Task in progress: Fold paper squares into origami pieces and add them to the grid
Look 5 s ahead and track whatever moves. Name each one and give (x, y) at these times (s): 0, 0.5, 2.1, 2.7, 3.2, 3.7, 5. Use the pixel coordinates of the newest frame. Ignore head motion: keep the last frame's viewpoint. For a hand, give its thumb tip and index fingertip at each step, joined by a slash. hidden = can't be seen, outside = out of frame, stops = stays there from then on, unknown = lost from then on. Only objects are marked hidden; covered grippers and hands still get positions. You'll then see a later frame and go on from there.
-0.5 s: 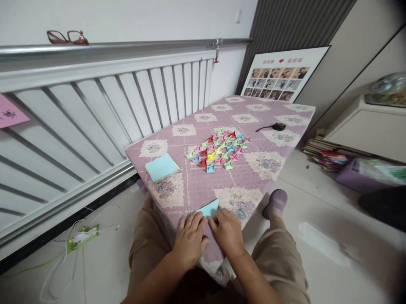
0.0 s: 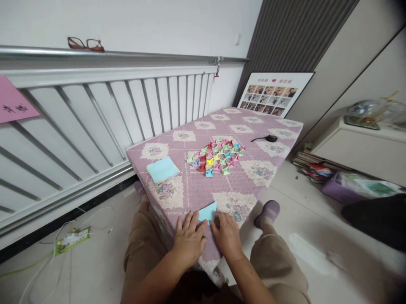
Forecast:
light blue folded paper: (207, 212) (207, 213) (210, 195) (214, 204) (213, 207) (216, 204) (222, 217)
left hand: (205, 239)/(207, 221) (203, 239)/(204, 218) (213, 198)/(210, 199) (214, 207)/(216, 209) (211, 209)/(215, 208) (212, 208)/(214, 206) (219, 215)/(220, 202)
right hand: (213, 220)/(215, 218) (212, 218)/(214, 216) (222, 200)/(219, 196) (226, 208)/(224, 206) (223, 210)/(222, 209) (222, 213)/(218, 211) (227, 220)/(223, 222)

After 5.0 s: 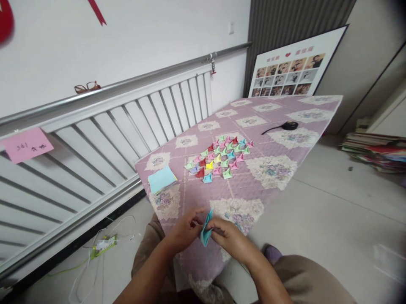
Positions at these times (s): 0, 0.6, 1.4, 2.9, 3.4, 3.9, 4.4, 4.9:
light blue folded paper: (207, 229) (213, 237) (217, 234) (213, 219) (218, 217) (218, 218) (217, 221) (216, 227)
left hand: (205, 227)/(208, 211) (211, 234)/(220, 225) (208, 239)/(204, 236) (217, 232)/(215, 234) (216, 228)/(214, 234) (216, 232)/(214, 236) (214, 231)/(213, 237) (212, 224)/(210, 219)
right hand: (211, 232)/(206, 235) (214, 234)/(215, 241) (225, 232)/(213, 231) (215, 226)/(218, 226) (220, 218)/(221, 220) (220, 216)/(224, 223) (219, 217)/(220, 206) (216, 221)/(218, 225)

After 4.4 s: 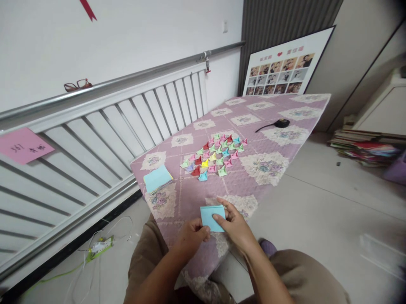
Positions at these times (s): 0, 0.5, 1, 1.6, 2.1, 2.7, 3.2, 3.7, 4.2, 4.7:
light blue folded paper: (212, 218) (211, 224) (209, 225) (200, 219) (199, 216) (197, 215) (198, 215) (197, 217) (198, 219) (199, 221)
left hand: (209, 228)/(208, 234) (207, 221)/(205, 217) (200, 223)/(201, 223) (191, 218)/(193, 218) (199, 239)/(204, 227) (199, 239)/(204, 227) (199, 240)/(203, 228) (199, 242)/(203, 229) (197, 239)/(201, 230) (194, 218)/(195, 216)
right hand: (213, 213)/(215, 203) (211, 217)/(213, 222) (213, 216)/(211, 210) (201, 235)/(197, 230) (203, 234)/(197, 231) (202, 215)/(200, 208) (202, 216)/(201, 209) (203, 213)/(204, 216) (204, 220)/(201, 213) (203, 220)/(204, 221)

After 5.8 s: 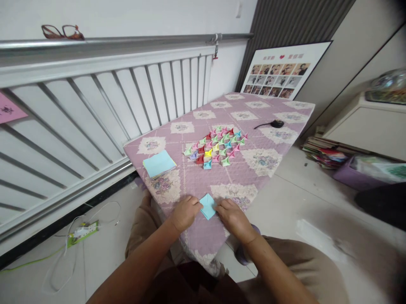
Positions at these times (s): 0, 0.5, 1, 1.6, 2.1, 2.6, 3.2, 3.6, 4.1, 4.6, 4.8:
left hand: (198, 208)/(201, 210) (199, 212)/(202, 211) (200, 214)/(207, 210) (197, 204)/(200, 206) (196, 203)/(197, 206) (195, 203)/(196, 205) (195, 204)/(196, 206) (192, 203)/(196, 205) (210, 240)/(211, 214) stops
right hand: (217, 211)/(212, 211) (218, 212)/(212, 210) (216, 213)/(210, 209) (210, 215)/(207, 203) (216, 205)/(215, 208) (218, 206)/(215, 209) (217, 209)/(216, 213) (216, 209)/(215, 213) (217, 211)/(213, 211) stops

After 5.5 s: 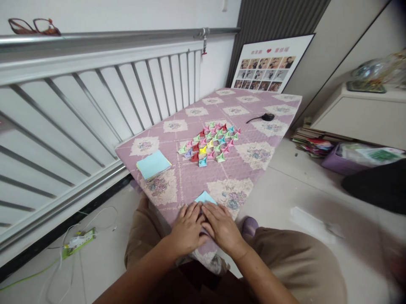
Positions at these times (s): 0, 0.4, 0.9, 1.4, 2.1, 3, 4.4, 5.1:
right hand: (204, 222)/(200, 207) (202, 225)/(200, 208) (208, 222)/(207, 208) (213, 216)/(211, 208) (211, 198)/(209, 197) (211, 201)/(211, 204) (208, 224)/(203, 210) (206, 220)/(205, 205)

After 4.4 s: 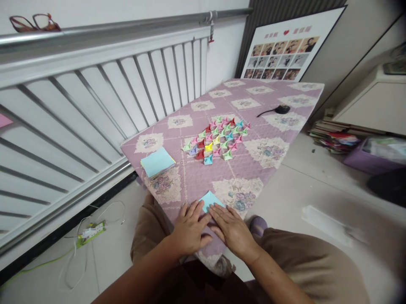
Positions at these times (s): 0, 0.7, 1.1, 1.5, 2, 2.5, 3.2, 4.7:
light blue folded paper: (211, 201) (210, 201) (209, 203) (208, 203) (210, 203) (210, 203) (210, 203) (210, 212)
left hand: (212, 240)/(212, 214) (211, 239)/(210, 210) (209, 238)/(206, 208) (204, 220)/(199, 204) (206, 206)/(201, 196) (206, 206)/(202, 197) (204, 204)/(205, 202) (201, 216)/(199, 220)
right hand: (213, 225)/(207, 211) (211, 221)/(210, 206) (210, 222)/(210, 206) (210, 222)/(210, 207) (215, 210)/(215, 212) (216, 206)/(216, 192) (216, 206)/(213, 192) (218, 212)/(223, 216)

